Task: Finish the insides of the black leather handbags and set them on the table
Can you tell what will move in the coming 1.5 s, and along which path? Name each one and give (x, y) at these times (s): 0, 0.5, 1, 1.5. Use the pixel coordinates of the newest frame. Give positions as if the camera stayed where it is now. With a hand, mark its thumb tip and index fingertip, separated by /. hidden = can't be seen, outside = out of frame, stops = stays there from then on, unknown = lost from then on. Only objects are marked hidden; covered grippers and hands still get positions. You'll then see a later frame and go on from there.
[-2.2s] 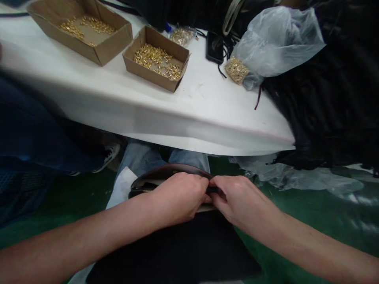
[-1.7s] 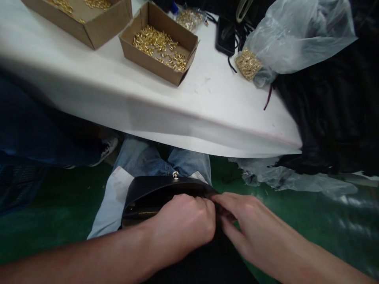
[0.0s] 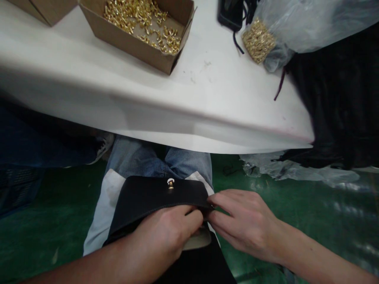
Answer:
left hand: (188, 223)/(195, 235) (192, 235)/(196, 221) (194, 234)/(197, 220) (194, 218)/(204, 209)
right hand: (212, 214)/(215, 223) (211, 214)/(215, 225) (213, 226)/(209, 232) (210, 218)/(206, 228)

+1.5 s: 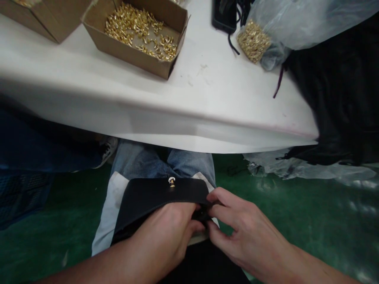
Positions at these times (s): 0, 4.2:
black leather handbag: (169, 221) (162, 239)
right hand: (213, 217)/(208, 227) (200, 242)/(200, 244)

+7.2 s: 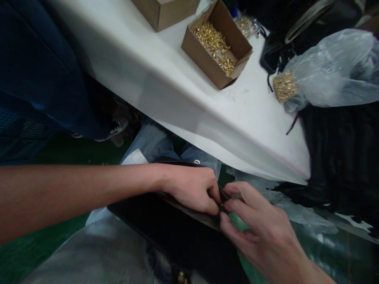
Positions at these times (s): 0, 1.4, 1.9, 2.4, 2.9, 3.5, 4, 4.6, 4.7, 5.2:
black leather handbag: (181, 217) hidden hidden (181, 176) (184, 198) (185, 211) (173, 214) (173, 210) (174, 210) (184, 214)
small gold rivet: hidden hidden hidden hidden (243, 190) (234, 206) hidden hidden hidden hidden
right hand: (226, 208)/(223, 214) outside (170, 0)/outside outside (253, 191)/(250, 199) (241, 210)/(255, 226) (219, 195)/(224, 205) (217, 188)/(222, 197) (222, 187)/(223, 194) (224, 211)/(225, 221)

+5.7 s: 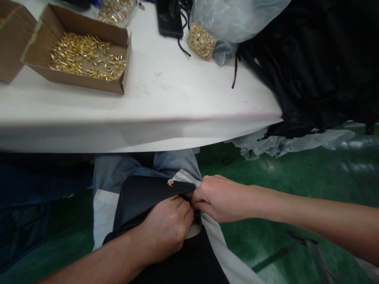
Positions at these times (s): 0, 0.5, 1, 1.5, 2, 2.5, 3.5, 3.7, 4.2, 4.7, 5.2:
left hand: (192, 216)/(190, 222) (192, 212)/(190, 218) (193, 214)/(192, 216) (192, 214)/(189, 218) (192, 215)/(190, 217) (192, 215)/(189, 218) (193, 215)/(191, 217) (193, 215)/(193, 214) (194, 213)/(194, 213) (191, 216)/(194, 217) (191, 215)/(194, 217)
right hand: (200, 204)/(203, 215) (203, 202)/(207, 210) (199, 203)/(205, 212) (200, 201)/(204, 210) (201, 205)/(206, 213) (204, 205)/(202, 212) (205, 203)/(208, 211) (205, 205)/(212, 212) (208, 202)/(212, 214) (208, 205)/(203, 212) (207, 206)/(200, 212)

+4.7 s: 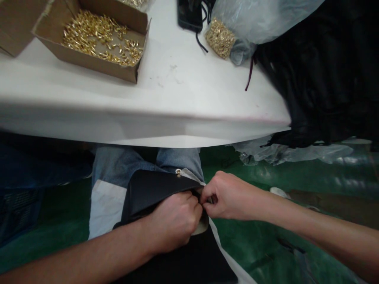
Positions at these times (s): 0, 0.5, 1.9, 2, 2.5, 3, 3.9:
left hand: (192, 216)/(195, 217) (192, 215)/(195, 217) (194, 213)/(195, 216) (194, 214)/(195, 216) (194, 213)/(195, 214) (188, 218)/(191, 219) (192, 210)/(192, 209)
right hand: (211, 206)/(206, 213) (210, 207)/(203, 213) (211, 205)/(206, 211) (211, 205)/(207, 212) (210, 207)/(216, 217) (208, 213)/(219, 222) (207, 210)/(209, 209)

